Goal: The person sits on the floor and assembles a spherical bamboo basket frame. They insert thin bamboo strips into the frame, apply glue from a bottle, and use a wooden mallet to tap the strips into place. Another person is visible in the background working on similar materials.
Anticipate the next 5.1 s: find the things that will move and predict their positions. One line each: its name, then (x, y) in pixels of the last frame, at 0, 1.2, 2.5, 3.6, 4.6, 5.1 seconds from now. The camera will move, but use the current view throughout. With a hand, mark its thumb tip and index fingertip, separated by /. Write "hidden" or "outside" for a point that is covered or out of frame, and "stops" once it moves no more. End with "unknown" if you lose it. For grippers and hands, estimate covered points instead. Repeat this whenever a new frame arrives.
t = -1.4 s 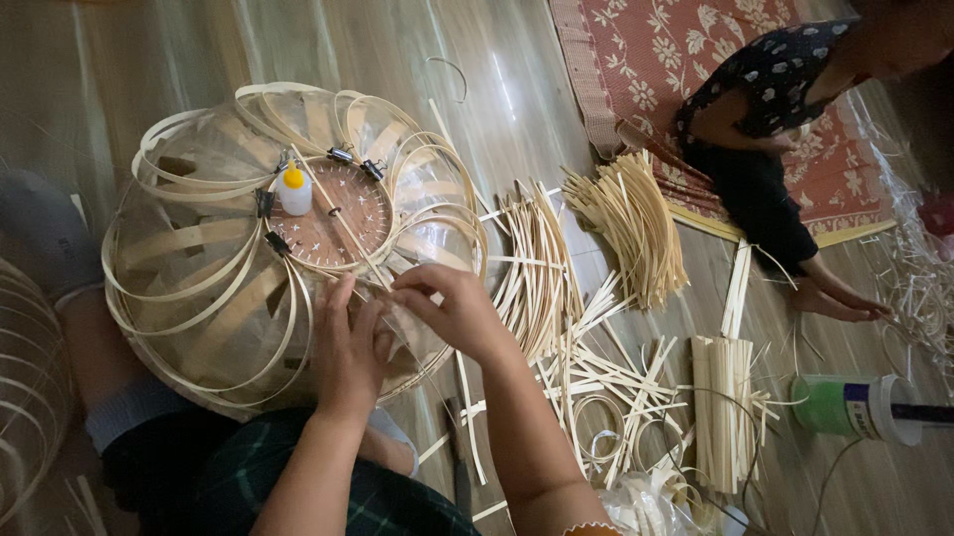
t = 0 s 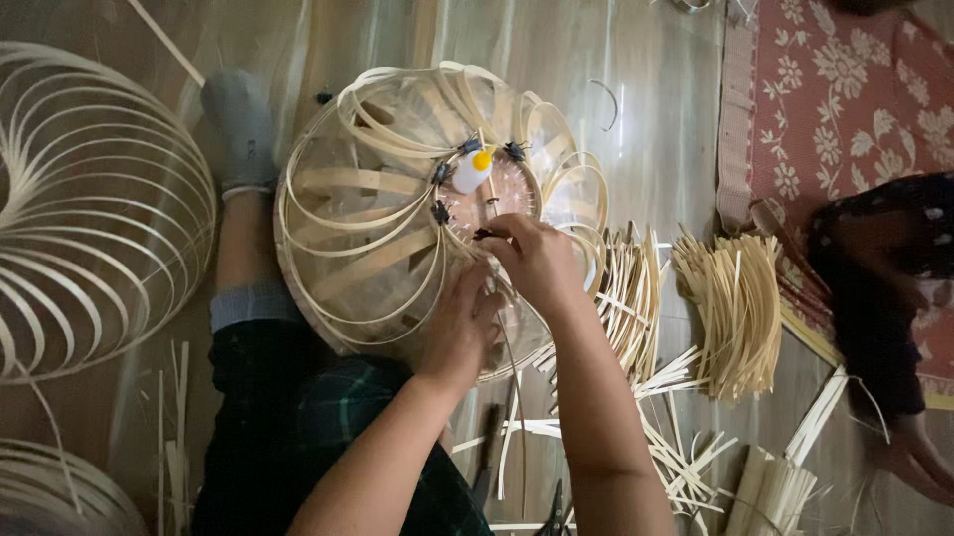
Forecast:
black binder clip: (483, 234) (461, 244) hidden (472, 245) stops
thin bamboo strip: (508, 350) (501, 369) hidden (525, 325) (534, 324) (519, 327)
left hand: (489, 326)/(500, 298) (498, 318)/(482, 265) (486, 311)/(502, 288) (479, 300)/(486, 279) (502, 320)/(514, 285) (492, 313)/(507, 291)
right hand: (490, 243)/(494, 227) (460, 248)/(469, 245) (527, 410)/(510, 409) (465, 417)/(461, 416) (540, 371)/(560, 349) (527, 365)/(534, 344)

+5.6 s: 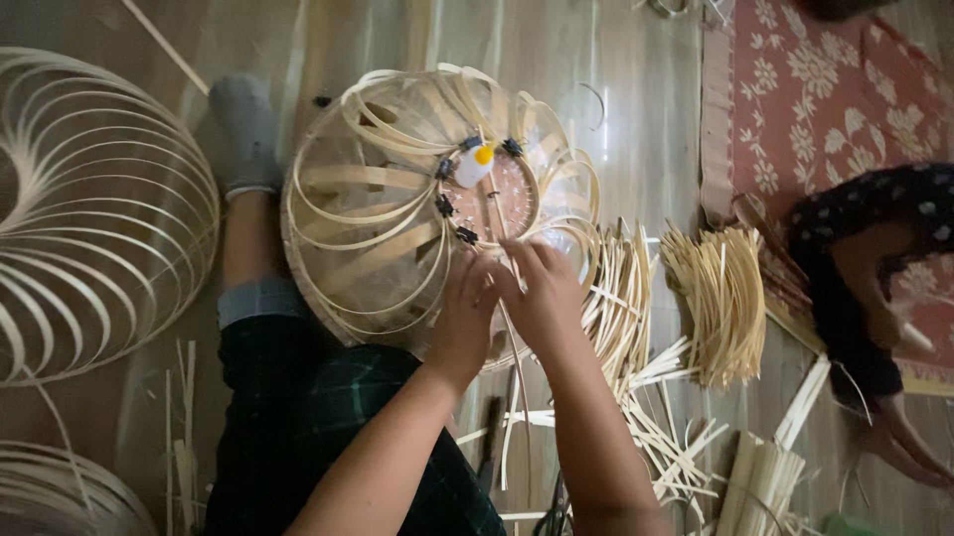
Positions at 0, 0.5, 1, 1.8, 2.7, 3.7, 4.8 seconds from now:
wooden-handled knife: (490, 444) (490, 444) (490, 444) (490, 444) (490, 444) (501, 446) (518, 381)
thin bamboo strip: (510, 335) (510, 341) (511, 331) (519, 325) (530, 311) (582, 264) (582, 264)
thin bamboo strip: (514, 339) (516, 346) (517, 336) (529, 331) (539, 316) (602, 256) (602, 256)
left hand: (501, 306)/(497, 267) (493, 313)/(493, 267) (497, 293)/(500, 267) (500, 300)/(510, 293) (506, 299)/(528, 279) (318, 362)/(314, 339) (403, 341)/(394, 332)
right hand: (500, 269)/(507, 244) (456, 240)/(470, 229) (508, 294)/(523, 265) (486, 387)/(459, 385) (566, 405)/(547, 373) (485, 440)/(501, 434) (491, 388)/(499, 372)

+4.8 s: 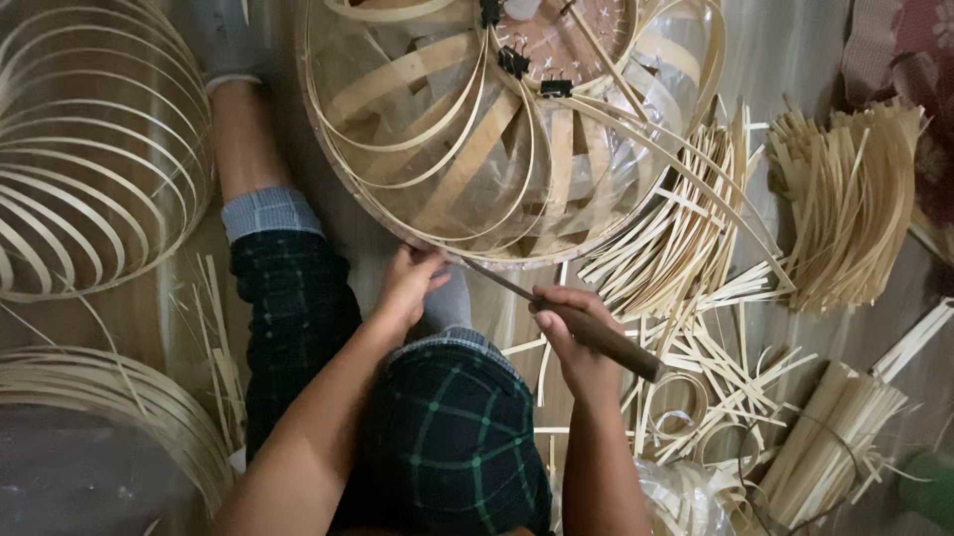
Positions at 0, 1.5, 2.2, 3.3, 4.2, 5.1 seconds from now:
wooden-handled knife: (574, 320) (538, 273) (563, 279) (551, 265) (596, 297) (598, 263)
thin bamboo strip: (666, 156) (666, 156) (646, 156) (647, 172) (601, 171) (657, 181)
left hand: (443, 249)/(433, 238) (463, 309)/(483, 240) (571, 270)/(590, 255) (571, 227)/(583, 201) (602, 263)/(617, 238) (519, 218)/(521, 179)
right hand: (539, 313)/(550, 295) (492, 266)/(506, 246) (654, 249)/(661, 234) (559, 252)/(567, 251) (536, 242)/(542, 230) (569, 250)/(568, 235)

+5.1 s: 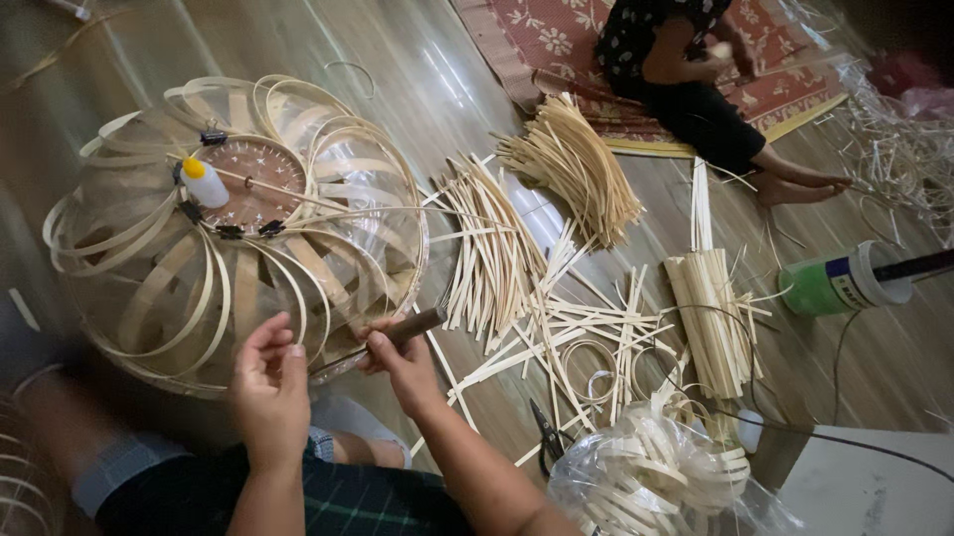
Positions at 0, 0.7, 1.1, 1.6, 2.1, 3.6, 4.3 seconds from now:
wooden-handled knife: (385, 338) (378, 336) (381, 338) (384, 346) (371, 352) (267, 375) (266, 363)
thin bamboo strip: (391, 210) (391, 210) (391, 210) (391, 210) (391, 210) (392, 207) (366, 236)
left hand: (298, 348)/(282, 320) (296, 343)/(283, 320) (298, 343)/(286, 321) (294, 340)/(288, 319) (299, 345)/(293, 323) (328, 333)/(334, 314) (314, 323)/(311, 304)
right hand: (375, 339)/(372, 328) (378, 333)/(374, 322) (379, 346)/(377, 330) (399, 345)/(397, 330) (384, 353)/(382, 340) (470, 251)/(490, 227) (394, 326)/(397, 323)

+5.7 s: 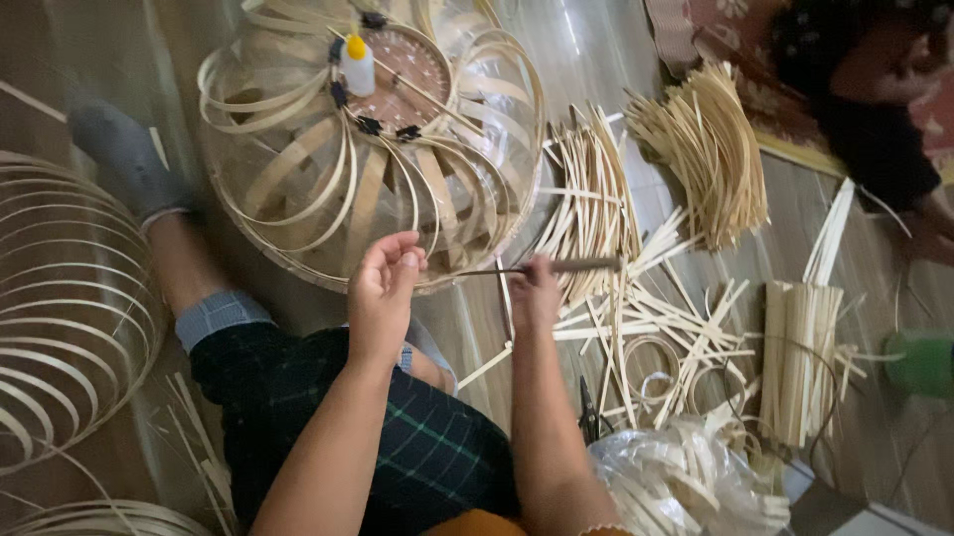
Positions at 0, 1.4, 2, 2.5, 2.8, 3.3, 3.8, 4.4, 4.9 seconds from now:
round bamboo basket frame: (373, 131) (366, 132) (368, 147) (365, 148) (367, 144) (362, 154) (370, 153) (364, 146) (353, 154)
wooden-handled knife: (544, 266) (490, 356) stops
left hand: (414, 254)/(416, 237) (410, 253)/(359, 223) (378, 232)/(301, 208) (370, 239)/(309, 196) (369, 239)/(316, 192) (369, 238)/(319, 196) (370, 243)/(324, 199) (371, 240)/(322, 197) (363, 241)/(310, 205)
right hand: (546, 250)/(539, 254) (514, 213)/(522, 203) (473, 280)/(492, 273) (518, 269)/(515, 267) (510, 261)/(491, 258) (454, 337)/(451, 356) (421, 366)/(418, 354) (421, 354)/(422, 344) (429, 363)/(421, 354)

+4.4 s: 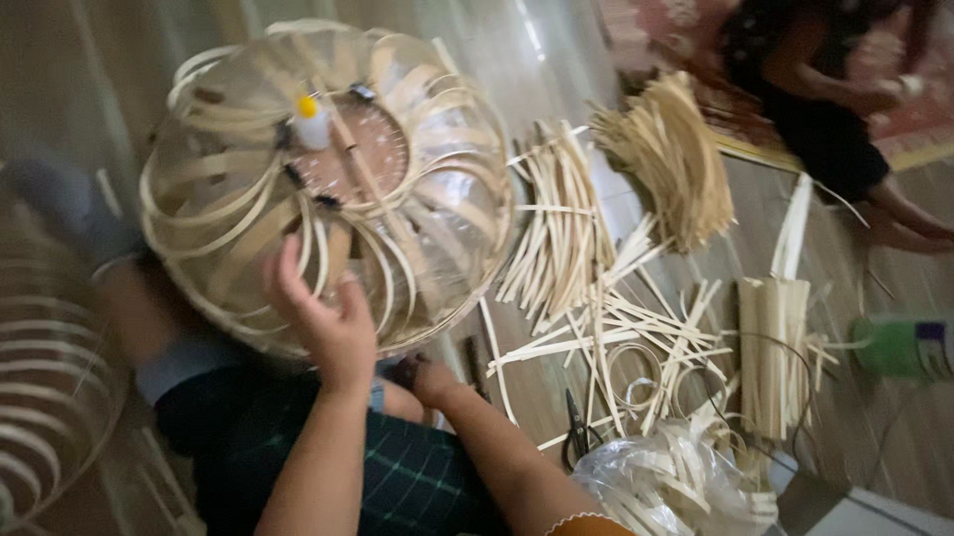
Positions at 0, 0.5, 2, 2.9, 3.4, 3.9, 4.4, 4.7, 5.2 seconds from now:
round bamboo basket frame: (328, 189) (334, 198) (340, 228) stops
black binder clip: (362, 92) (362, 92) (362, 92) (362, 92) (340, 100) (320, 106) (363, 100) (298, 110) (262, 99)
left hand: (344, 278)/(290, 241) (335, 280)/(277, 250) (392, 293)/(354, 242) (414, 296)/(382, 243) (429, 300)/(397, 243) (436, 303)/(403, 251) (427, 302)/(406, 260) (353, 280)/(333, 236) (290, 123)/(297, 122)
right hand: (406, 377)/(407, 366) (416, 386)/(407, 377) (400, 233)/(395, 207) (380, 186)/(382, 165) (345, 129)/(322, 89) (353, 126)/(328, 112) (397, 114)/(395, 94) (349, 121)/(337, 98) (338, 113)/(326, 97)

